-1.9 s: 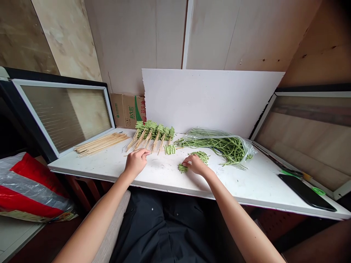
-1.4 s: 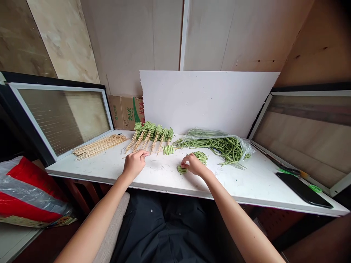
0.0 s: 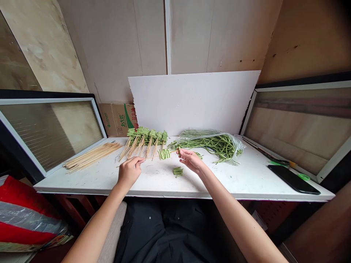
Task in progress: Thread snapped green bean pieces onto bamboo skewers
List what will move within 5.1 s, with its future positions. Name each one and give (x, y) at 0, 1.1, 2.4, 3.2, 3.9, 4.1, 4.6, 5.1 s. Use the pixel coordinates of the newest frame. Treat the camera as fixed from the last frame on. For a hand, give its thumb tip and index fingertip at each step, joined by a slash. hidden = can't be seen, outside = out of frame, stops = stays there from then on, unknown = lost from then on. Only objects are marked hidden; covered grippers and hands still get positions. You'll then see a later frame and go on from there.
snapped green bean piece: hidden hidden (178, 163) (179, 154) stops
right hand: (180, 151)/(177, 153) (179, 148)/(177, 149) (179, 163)/(176, 163) (179, 155)/(178, 155) stops

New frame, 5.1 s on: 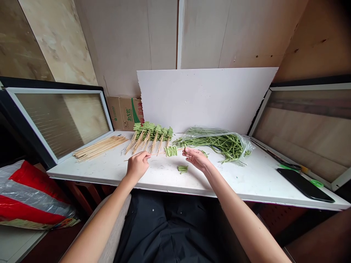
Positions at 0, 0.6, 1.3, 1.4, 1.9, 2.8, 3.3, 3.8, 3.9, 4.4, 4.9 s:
snapped green bean piece: hidden hidden hidden hidden hidden (182, 156) (187, 148) stops
right hand: (186, 150)/(184, 150) (185, 146)/(184, 148) (182, 147)/(183, 151) (181, 147)/(182, 152) (182, 148)/(180, 151) (181, 157)/(181, 157) (188, 148)/(186, 150) stops

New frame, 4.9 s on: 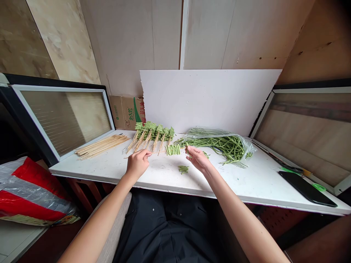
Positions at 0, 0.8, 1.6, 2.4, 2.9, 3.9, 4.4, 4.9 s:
snapped green bean piece: hidden hidden hidden hidden (185, 161) (184, 148) stops
right hand: (188, 148)/(187, 149) (185, 146)/(183, 147) (184, 147)/(182, 149) (181, 161)/(183, 161) (182, 163)/(183, 161) (189, 147)/(185, 148) stops

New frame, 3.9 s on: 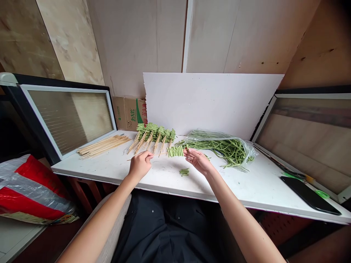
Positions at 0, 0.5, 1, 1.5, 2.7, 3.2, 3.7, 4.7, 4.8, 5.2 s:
snapped green bean piece: hidden hidden hidden hidden hidden (185, 169) (186, 154) (186, 151) stops
right hand: (190, 150)/(186, 150) (189, 149)/(186, 150) (189, 150)/(186, 151) (189, 149)/(186, 150) (186, 159)/(185, 158) (187, 170)/(185, 169) (187, 157)/(186, 156) (188, 152)/(187, 152) stops

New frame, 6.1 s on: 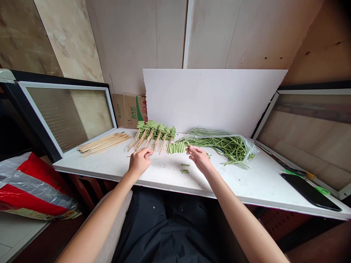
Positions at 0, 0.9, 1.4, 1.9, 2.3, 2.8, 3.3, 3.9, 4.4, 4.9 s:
bamboo skewer with green bean pieces: (171, 148) (172, 150) (172, 150) (171, 147) (171, 148) (179, 146) (182, 143) (151, 122) (147, 123) (147, 124)
left hand: (147, 154)/(152, 155) (146, 157)/(154, 157) (146, 158)/(153, 157) (146, 154)/(152, 154) (146, 154)/(151, 154) (154, 158)/(156, 159) (148, 157)/(151, 159) (137, 136)/(136, 138) (141, 130)/(141, 132) unknown
right hand: (190, 147)/(187, 148) (188, 146)/(187, 151) (186, 147)/(185, 150) (183, 148)/(183, 146) (182, 150)/(182, 149) (191, 146)/(191, 146) (203, 138)/(197, 140) (195, 146)/(193, 145) (192, 149)/(189, 149) (190, 149)/(187, 150)

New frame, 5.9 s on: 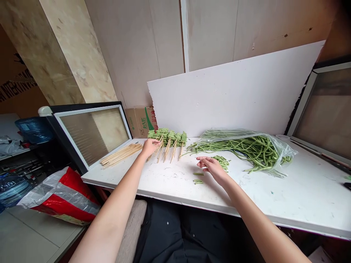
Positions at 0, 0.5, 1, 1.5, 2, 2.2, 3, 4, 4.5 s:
left hand: (161, 144)/(160, 143) (150, 148)/(150, 149) (153, 144)/(152, 145) (154, 144)/(152, 144) (155, 145)/(153, 145) (155, 143)/(153, 143) (150, 136)/(149, 138) (155, 145)/(154, 146) (145, 147)/(144, 147)

